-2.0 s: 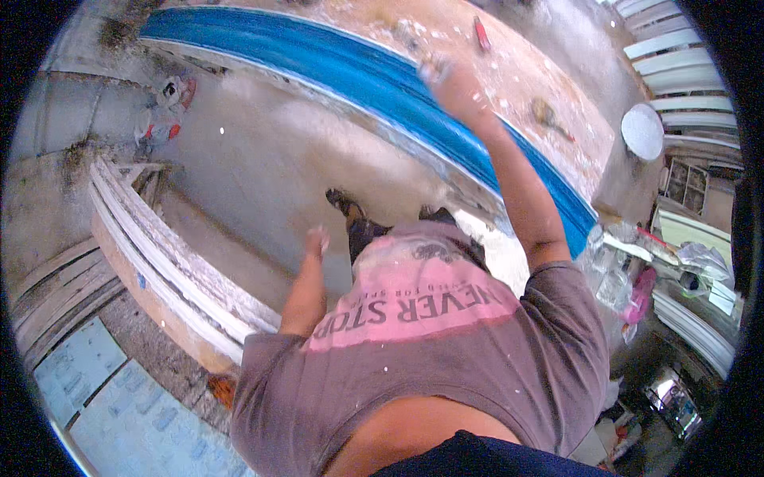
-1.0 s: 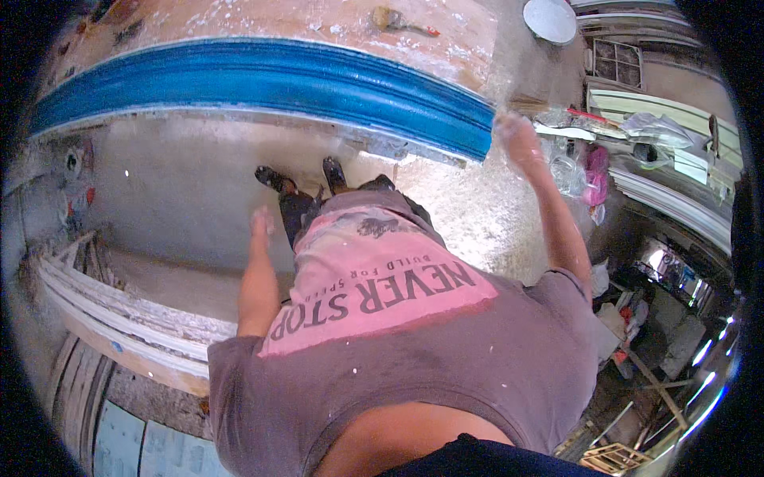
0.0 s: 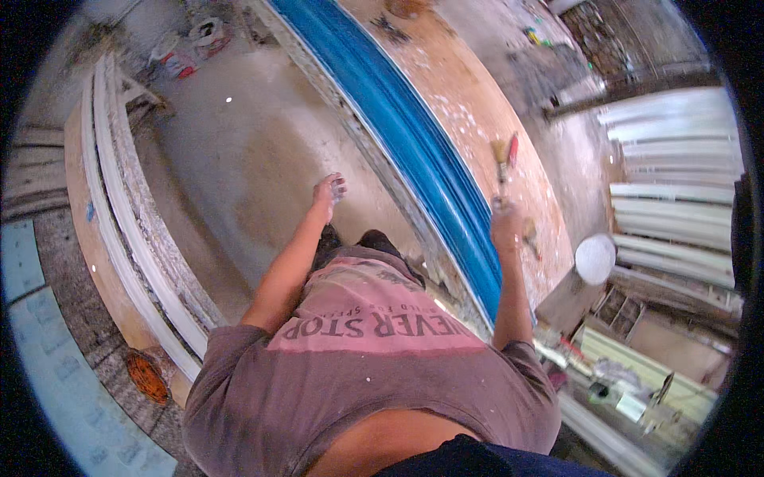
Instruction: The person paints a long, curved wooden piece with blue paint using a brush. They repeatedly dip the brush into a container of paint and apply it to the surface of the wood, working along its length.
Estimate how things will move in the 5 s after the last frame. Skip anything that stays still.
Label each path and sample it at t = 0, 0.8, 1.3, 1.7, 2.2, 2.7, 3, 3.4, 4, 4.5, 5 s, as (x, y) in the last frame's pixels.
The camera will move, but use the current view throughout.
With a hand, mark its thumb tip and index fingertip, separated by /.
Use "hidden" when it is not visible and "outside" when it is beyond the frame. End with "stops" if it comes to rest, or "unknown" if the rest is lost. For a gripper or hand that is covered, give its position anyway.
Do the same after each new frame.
wooden-handled paintbrush with tan bristles: (501, 171) outside outside outside outside outside outside outside outside outside outside
left hand: (334, 174)/(339, 173) (247, 51)/(254, 55) (230, 11)/(236, 14) outside outside outside outside outside outside outside outside
right hand: (500, 196)/(502, 205) outside/(365, 2) outside outside outside outside outside outside outside outside outside

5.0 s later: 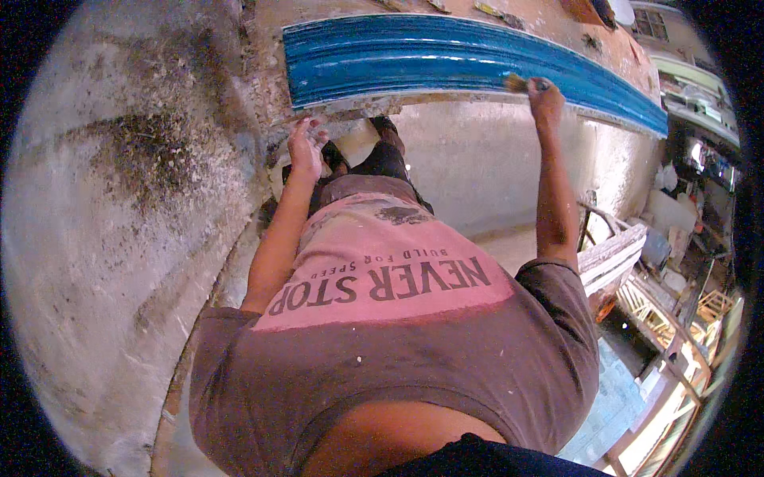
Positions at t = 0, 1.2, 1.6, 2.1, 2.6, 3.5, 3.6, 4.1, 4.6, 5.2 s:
wooden-handled paintbrush with tan bristles: (526, 85) (573, 88) (471, 64) (504, 52) (589, 80) (448, 28) (497, 36) (315, 35) (586, 68) (571, 61)
left hand: (306, 120)/(308, 120) (316, 104)/(320, 103) (315, 103)/(321, 103) (308, 106)/(318, 102) (317, 138)/(327, 133) (304, 114)/(307, 113) (303, 112)/(306, 112) (271, 126)/(280, 124) (339, 37)/(345, 38) (480, 51)/(473, 50)
right hand: (531, 79)/(534, 78) (567, 85)/(570, 84) (475, 63)/(474, 63) (495, 49)/(496, 50) (589, 74)/(590, 73) (451, 25)/(456, 27) (498, 25)/(506, 31) (312, 35)/(319, 29) (582, 62)/(583, 61) (574, 57)/(571, 62)

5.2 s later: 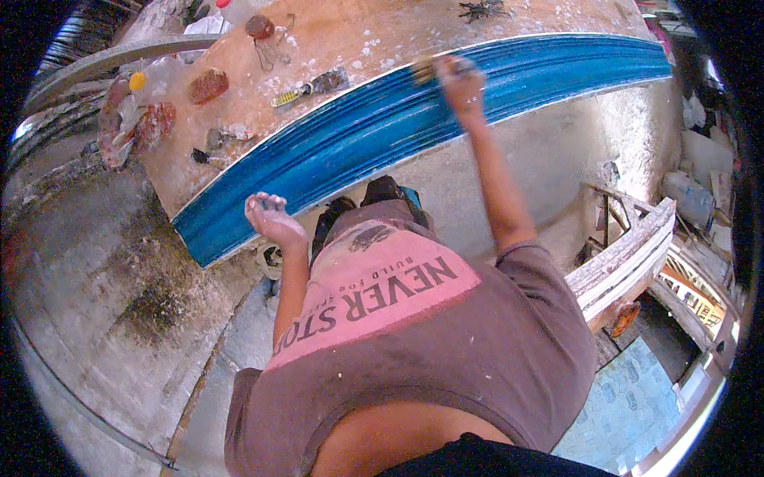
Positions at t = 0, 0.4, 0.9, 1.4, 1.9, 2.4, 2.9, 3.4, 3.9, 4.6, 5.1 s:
wooden-handled paintbrush with tan bristles: (439, 68) (494, 51) (326, 99) (280, 142) (515, 42) (349, 103) (169, 212) (377, 87) (360, 105) (415, 90) (533, 58)
left hand: (252, 202)/(254, 198) (210, 246)/(215, 243) (213, 271)/(218, 263) (217, 268)/(218, 262) (225, 263)/(230, 257) (266, 265)/(267, 258) (268, 282)/(269, 276) (199, 292)/(202, 290) (202, 181)/(204, 175) (391, 74)/(389, 67) (428, 88)/(422, 84)
right hand: (440, 61)/(443, 67) (488, 46)/(492, 44) (322, 95)/(321, 92) (276, 147)/(283, 139) (506, 40)/(520, 44) (339, 107)/(342, 98) (165, 227)/(168, 220) (372, 86)/(376, 81) (358, 102)/(361, 98) (410, 103)/(406, 102) (532, 65)/(530, 64)

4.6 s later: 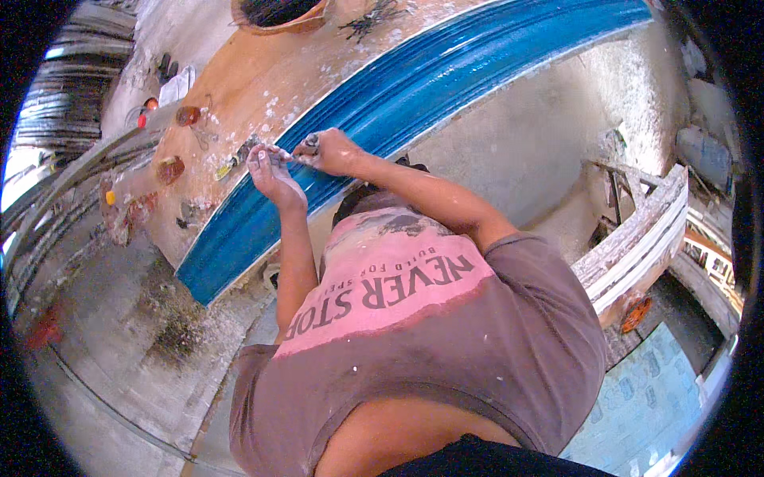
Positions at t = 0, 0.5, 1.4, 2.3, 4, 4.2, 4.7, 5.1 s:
wooden-handled paintbrush with tan bristles: (309, 143) (447, 52) (434, 44) (389, 82) (591, 1) outside outside outside
left hand: (263, 152)/(262, 145) (320, 138)/(318, 132) (399, 47)/(389, 44) (340, 95)/(331, 96) outside outside outside outside
right hand: (304, 159)/(304, 157) (446, 60)/(446, 59) (430, 46)/(427, 47) (394, 86)/(388, 83) outside outside outside outside

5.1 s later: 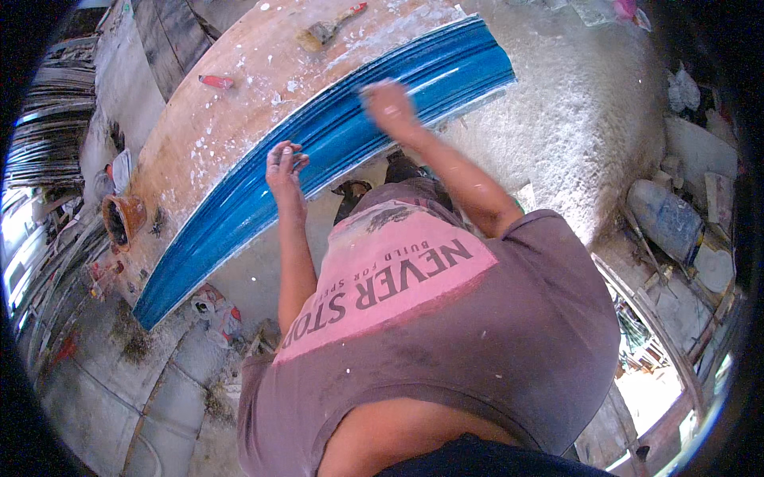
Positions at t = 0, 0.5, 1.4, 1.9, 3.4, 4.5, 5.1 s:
wooden-handled paintbrush with tan bristles: (375, 93) (518, 36) (502, 6) (237, 188) (462, 12) (293, 137) (488, 18)
left hand: (287, 148)/(289, 143) (246, 187)/(247, 180) (244, 217)/(245, 211) (235, 265)/(237, 257) (236, 232)/(238, 226) (245, 224)/(246, 219) (256, 226)/(256, 222)
right hand: (371, 97)/(363, 96) (507, 38)/(513, 36) (499, 12)/(510, 15) (231, 197)/(229, 192) (448, 19)/(455, 13) (286, 140)/(289, 134) (483, 21)/(489, 15)

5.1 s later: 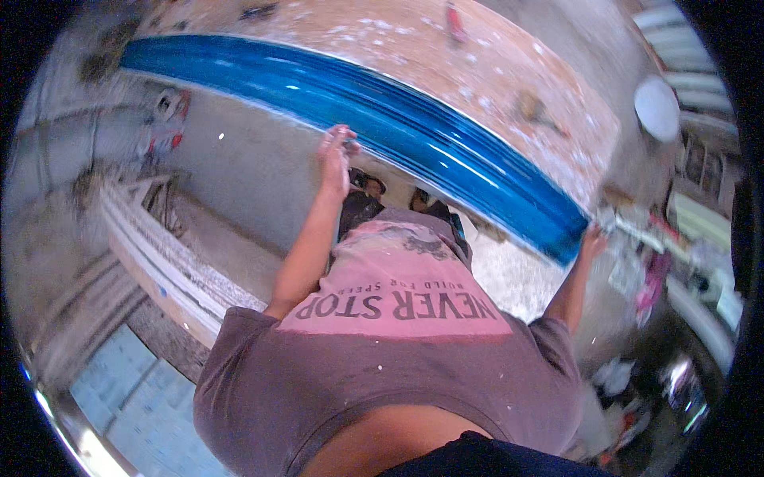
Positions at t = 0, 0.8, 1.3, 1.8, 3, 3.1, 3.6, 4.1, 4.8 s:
wooden-handled paintbrush with tan bristles: (596, 227) (286, 51) (192, 40) (155, 35) (190, 46) (203, 46) (344, 77) (548, 196) (473, 158)
left hand: (344, 130)/(346, 127) (251, 102)/(257, 101) (178, 90)/(184, 90) (156, 84)/(160, 83) (182, 79)/(184, 80) (190, 76)/(184, 78) (271, 90)/(275, 81) (343, 124)/(348, 120) (449, 120)/(450, 116)
right hand: (592, 225)/(598, 226) (276, 47)/(279, 46) (186, 40)/(188, 38) (152, 33)/(154, 30) (188, 44)/(192, 44) (200, 44)/(204, 43) (339, 73)/(345, 71) (551, 191)/(553, 194) (484, 158)/(479, 157)

